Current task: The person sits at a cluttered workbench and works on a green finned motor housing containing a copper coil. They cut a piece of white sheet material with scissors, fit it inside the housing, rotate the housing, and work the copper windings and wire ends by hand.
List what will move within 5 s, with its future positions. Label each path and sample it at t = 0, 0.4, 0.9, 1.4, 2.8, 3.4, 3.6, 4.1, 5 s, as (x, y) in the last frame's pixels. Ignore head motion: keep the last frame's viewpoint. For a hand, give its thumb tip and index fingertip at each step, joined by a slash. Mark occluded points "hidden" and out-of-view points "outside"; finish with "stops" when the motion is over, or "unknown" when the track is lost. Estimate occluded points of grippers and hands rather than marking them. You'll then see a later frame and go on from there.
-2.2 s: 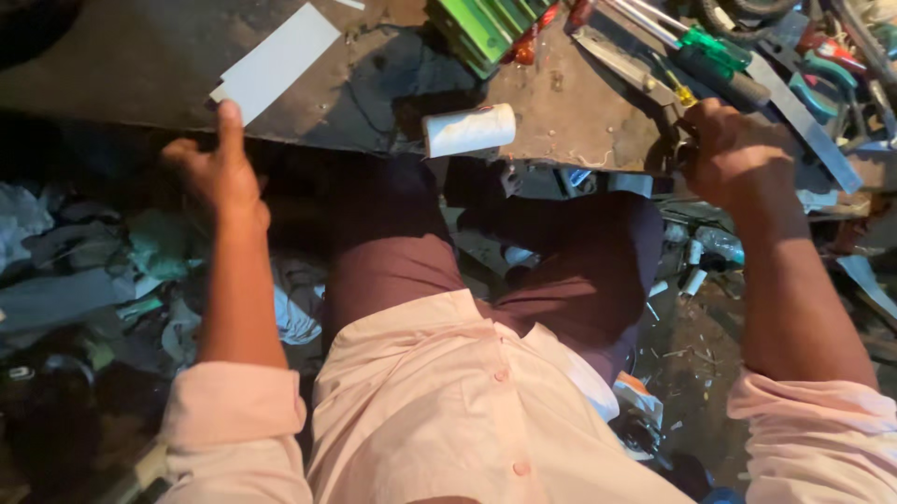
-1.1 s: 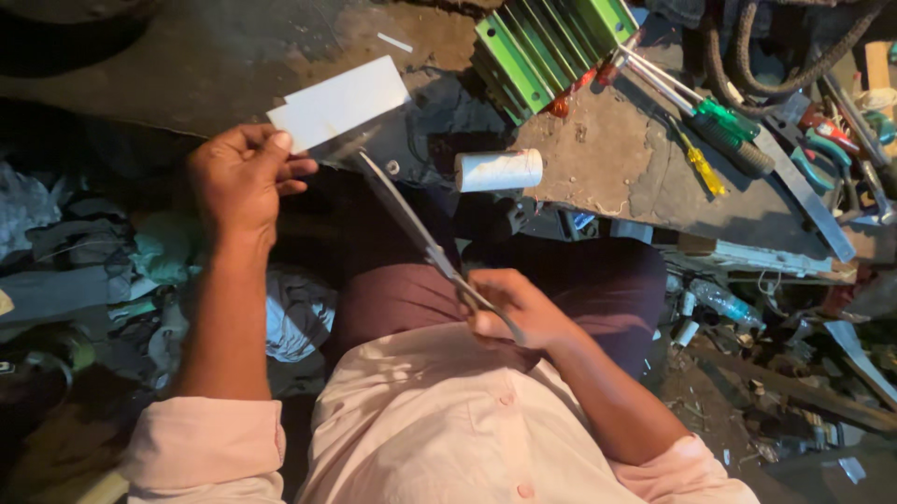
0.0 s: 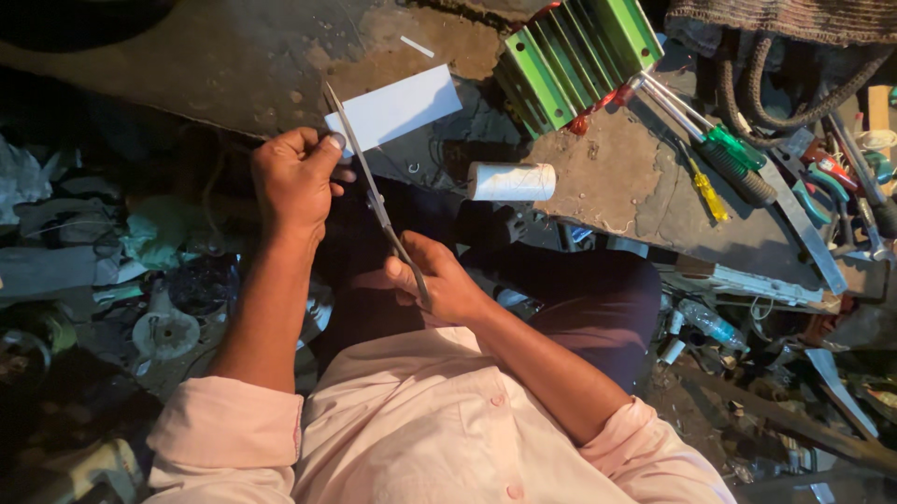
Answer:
large metal scissors: (377, 204) (376, 205) (376, 193) (400, 197) (420, 248) (417, 254) (424, 247) (434, 245) (420, 263)
white rectangular sheet: (394, 111) (389, 113) (387, 94) (349, 114) stops
small white sheet piece: hidden hidden hidden hidden (391, 178) (388, 179) (390, 182) (385, 189) (386, 197)
left hand: (339, 137)/(338, 157) (328, 121)/(331, 141) (325, 102)/(330, 117) (323, 156)/(324, 143) (390, 187)/(389, 191) (388, 184)/(385, 195) (386, 188)/(375, 192) (383, 202)/(374, 184) (385, 201)/(384, 202)
right hand: (389, 264)/(393, 267) (386, 267)/(398, 272) (378, 259)/(401, 263) (397, 273)/(422, 268) (432, 337)/(423, 311) (419, 334)/(422, 309) (423, 327)/(426, 308) (436, 326)/(433, 309) (435, 346)/(426, 322)

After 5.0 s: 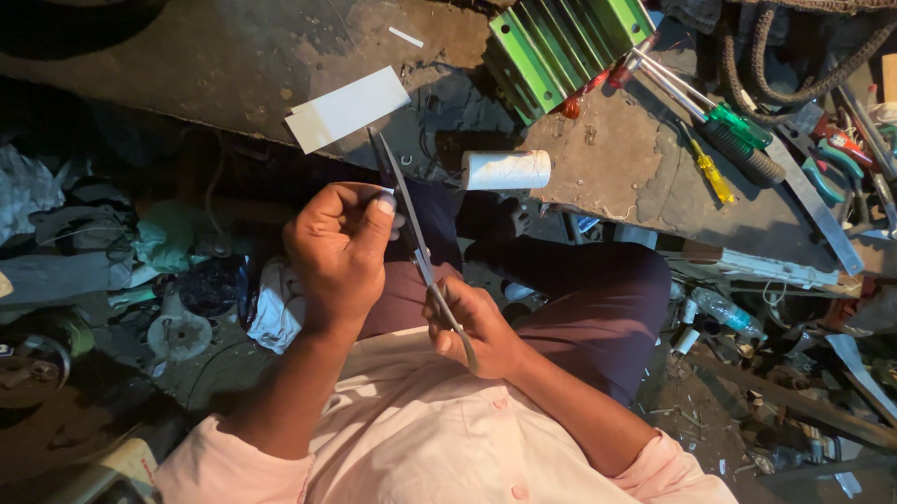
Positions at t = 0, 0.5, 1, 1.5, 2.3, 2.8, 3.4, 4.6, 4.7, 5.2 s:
large metal scissors: (423, 260) (421, 260) (417, 259) (404, 263) (405, 261) (403, 228) (335, 87) stops
small white sheet piece: (387, 193) (388, 193) (378, 190) (362, 197) (372, 205) (364, 203) (354, 249) (513, 297) (523, 293) (520, 292)
left hand: (386, 197)/(385, 199) (389, 198)/(385, 205) (379, 195)/(375, 204) (362, 200)/(360, 203) (372, 207)/(371, 214) (361, 206)/(362, 212) (360, 268)/(355, 247) (512, 305)/(510, 283) (523, 307)/(527, 279) (511, 299)/(523, 279)
right hand: (442, 345)/(433, 320) (433, 348)/(435, 319) (426, 343)/(435, 316) (430, 342)/(421, 315) (426, 343)/(424, 316) (408, 303)/(424, 292) (372, 223)/(372, 197) (530, 313)/(534, 295) (533, 312)/(539, 293) (527, 317)/(533, 289)

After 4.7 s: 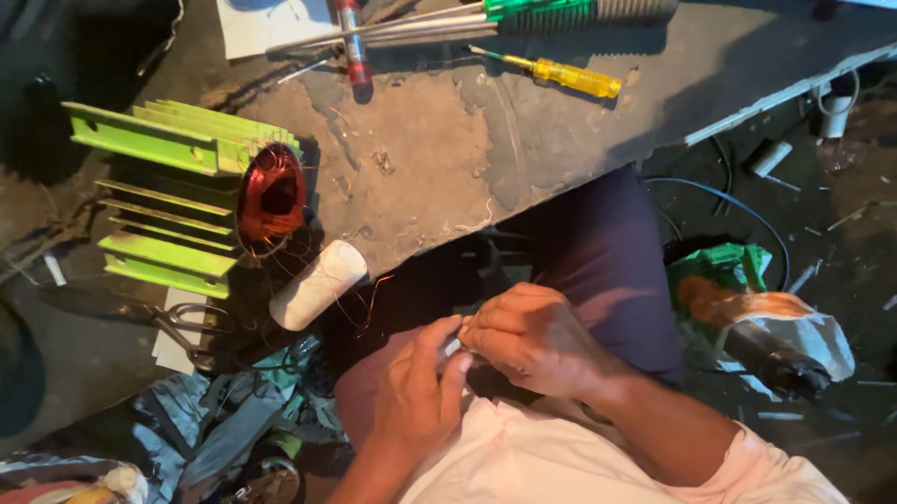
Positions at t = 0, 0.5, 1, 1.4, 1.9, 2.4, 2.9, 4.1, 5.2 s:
small white sheet piece: (453, 344) (456, 337) (452, 357) (443, 365) (446, 362) (445, 361) (445, 329) (434, 330) (387, 350)
green finned motor housing with copper coil: (196, 193) (196, 193) (196, 193) (196, 193) (196, 193) (196, 193) (212, 187) (233, 239) (251, 222)
left hand: (465, 355)/(455, 319) (451, 350)/(448, 326) (432, 376)/(432, 359) (423, 385)/(421, 377) (428, 385)/(427, 370) (428, 384)/(423, 371) (285, 170)/(187, 81) (297, 289)/(212, 255) (283, 242)/(220, 208)
right hand: (474, 359)/(466, 338) (486, 350)/(466, 328) (465, 360)/(455, 350) (461, 370)/(446, 360) (462, 360)/(454, 360) (468, 361)/(457, 353) (466, 331)/(461, 326) (454, 332)/(452, 326) (413, 345)/(403, 340)

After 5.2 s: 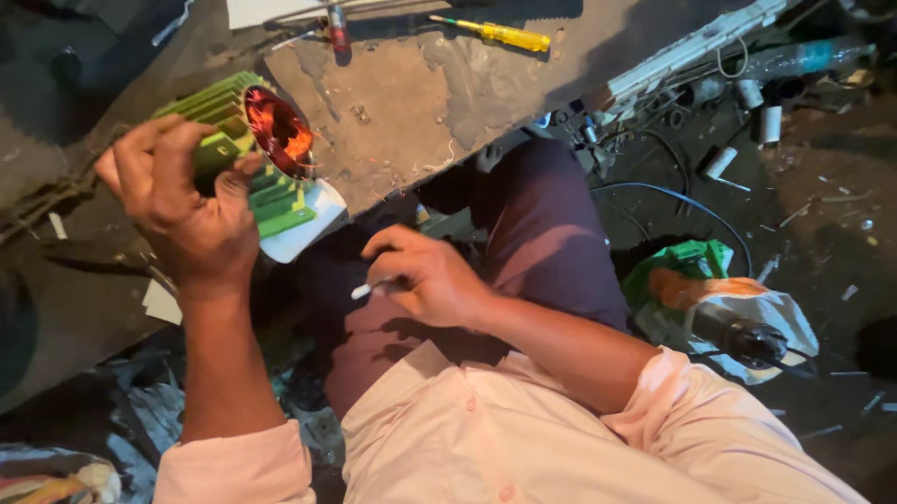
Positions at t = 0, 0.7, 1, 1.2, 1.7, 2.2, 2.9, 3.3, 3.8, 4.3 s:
small white sheet piece: (362, 291) (314, 308) (331, 282) (342, 285) (369, 305) (382, 299) (358, 250) (364, 219) (369, 187) (375, 156)
green finned motor housing with copper coil: (238, 154) (232, 163) (232, 168) (236, 167) (236, 167) (236, 167) (236, 167) (219, 175) (218, 174) (214, 181)
left hand: (266, 162)/(211, 135) (253, 195)/(159, 157) (228, 224)/(133, 194) (320, 268)/(306, 248) (356, 317)/(361, 306) (359, 320)/(369, 299) (289, 284)/(275, 269) (176, 217)/(170, 214) (191, 188)/(191, 178) (200, 162)/(170, 134)
right hand: (386, 289)/(376, 280) (340, 311)/(328, 303) (355, 287)/(343, 276) (371, 285)/(357, 275) (396, 300)/(375, 293) (399, 302)/(387, 291) (386, 253)/(382, 246) (301, 150)/(296, 146) (291, 150)/(284, 145) (396, 170)/(401, 151)

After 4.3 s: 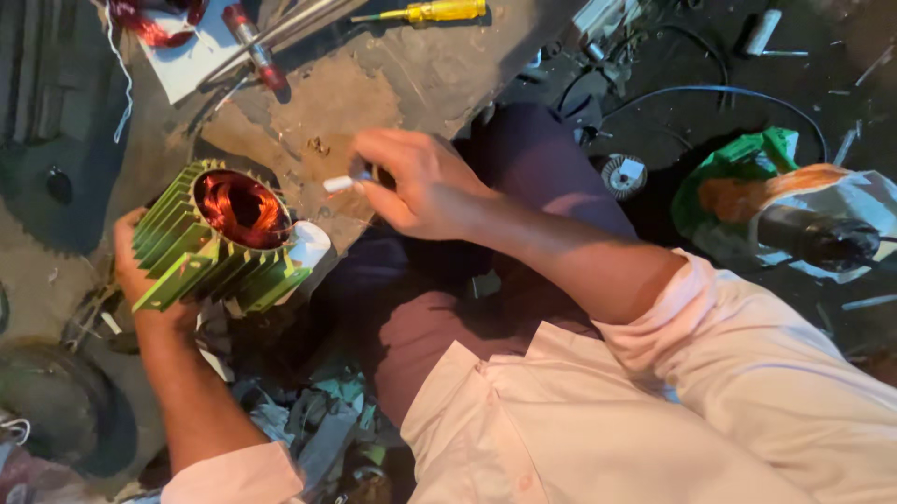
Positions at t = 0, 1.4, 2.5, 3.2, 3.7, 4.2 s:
small white sheet piece: (338, 183) hidden hidden hidden hidden (395, 227)
green finned motor housing with copper coil: (217, 241) (281, 190) (266, 210) (254, 228) (227, 242) (208, 246)
left hand: (197, 228)/(163, 211) (244, 211)/(258, 222) (236, 218)/(194, 173) (222, 177)/(204, 152) (208, 202)/(185, 170) (181, 203)/(178, 178)
right hand: (364, 189)/(362, 169) (295, 149)/(262, 122) (286, 163)/(277, 129) (271, 187)/(264, 148) (322, 170)/(316, 145) (432, 227)/(406, 220)

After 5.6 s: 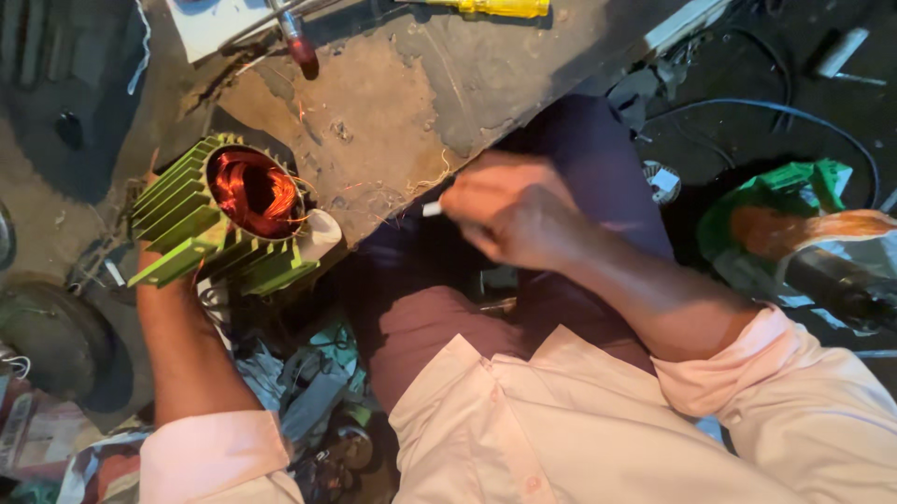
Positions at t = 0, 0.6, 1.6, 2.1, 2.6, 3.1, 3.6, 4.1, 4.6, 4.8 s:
small white sheet piece: (432, 209) (402, 254) (365, 172) (388, 151) (376, 165) (265, 181) (258, 178) (252, 175) (247, 172) (245, 172)
green finned motor housing with copper coil: (220, 217) (252, 176) (240, 214) (232, 209) (225, 204) (219, 199) stops
left hand: (168, 167)/(190, 156) (180, 136)/(196, 123) (215, 207)/(195, 195) unknown
right hand: (466, 226)/(448, 207) (433, 261)/(420, 258) (399, 172)/(384, 162) (412, 150)/(406, 141) (403, 165)/(392, 157) (297, 180)/(284, 174) (277, 167)/(269, 162) (267, 168)/(260, 165) stops

